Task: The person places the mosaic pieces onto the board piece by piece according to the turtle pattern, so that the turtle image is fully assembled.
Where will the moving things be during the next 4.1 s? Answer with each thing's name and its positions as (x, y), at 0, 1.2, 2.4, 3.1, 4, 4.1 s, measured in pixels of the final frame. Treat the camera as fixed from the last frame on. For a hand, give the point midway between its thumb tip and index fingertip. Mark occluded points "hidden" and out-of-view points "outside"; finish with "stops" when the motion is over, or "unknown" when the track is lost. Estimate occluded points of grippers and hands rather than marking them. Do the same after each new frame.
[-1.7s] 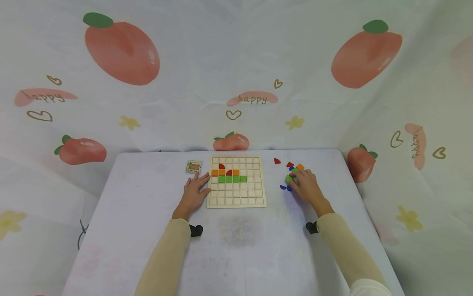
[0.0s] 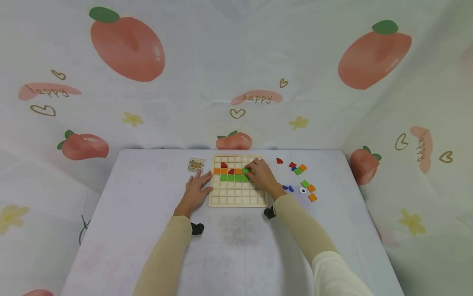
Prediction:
right hand: (242, 172) (253, 166) (282, 168) (274, 161) (275, 165) (274, 165)

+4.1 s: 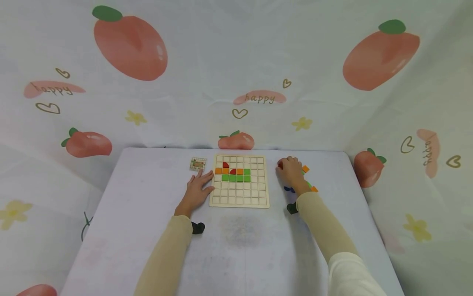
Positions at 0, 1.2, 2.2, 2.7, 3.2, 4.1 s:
red quarter-circle tile: (280, 164) (255, 171) stops
right hand: (276, 166) (249, 172) (253, 172) (264, 170) (278, 169) (298, 173)

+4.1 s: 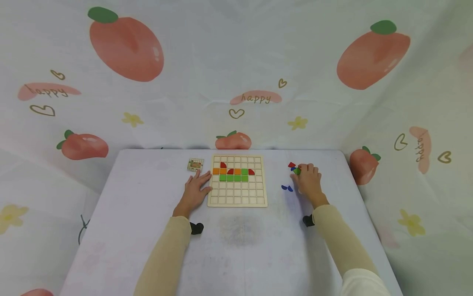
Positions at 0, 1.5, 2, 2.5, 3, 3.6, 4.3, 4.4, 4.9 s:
green square tile: (298, 171) (285, 170) (265, 173) (254, 176) stops
right hand: (295, 172) (283, 171) (263, 175) (250, 177) (249, 178) (253, 176) unknown

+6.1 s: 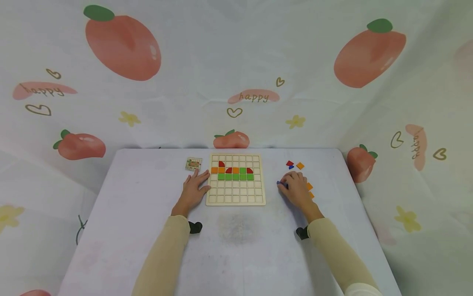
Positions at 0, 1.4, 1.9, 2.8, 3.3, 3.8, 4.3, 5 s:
blue semicircle tile: (280, 183) (271, 181) (262, 176) (257, 175) stops
right hand: (279, 186) (267, 183) (257, 178) (256, 177) (259, 172) (265, 171) (277, 176) (297, 180)

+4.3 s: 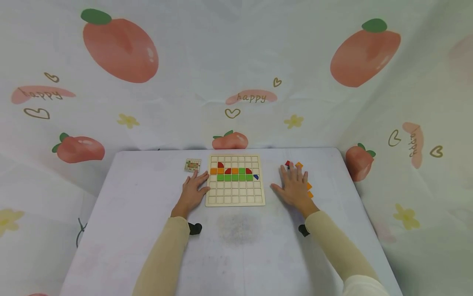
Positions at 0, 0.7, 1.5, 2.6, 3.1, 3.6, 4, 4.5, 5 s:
green square tile: (301, 181) (301, 181) (303, 180) (282, 175) (262, 179) (251, 183) stops
right hand: (276, 176) (296, 180) (301, 181) (279, 177) (259, 181) (247, 186) (247, 187) (247, 185) (259, 180)

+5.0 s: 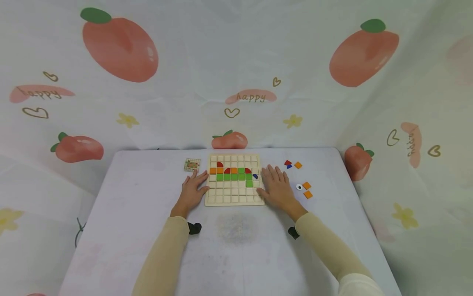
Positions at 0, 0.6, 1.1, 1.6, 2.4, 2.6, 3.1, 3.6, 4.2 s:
orange square tile: (307, 185) hidden hidden (306, 185) (307, 186) (307, 185) (306, 184) (304, 181) (291, 177)
right hand: (258, 180) (282, 178) (302, 181) (308, 186) (310, 189) (310, 189) (307, 188) (307, 185) (292, 176)

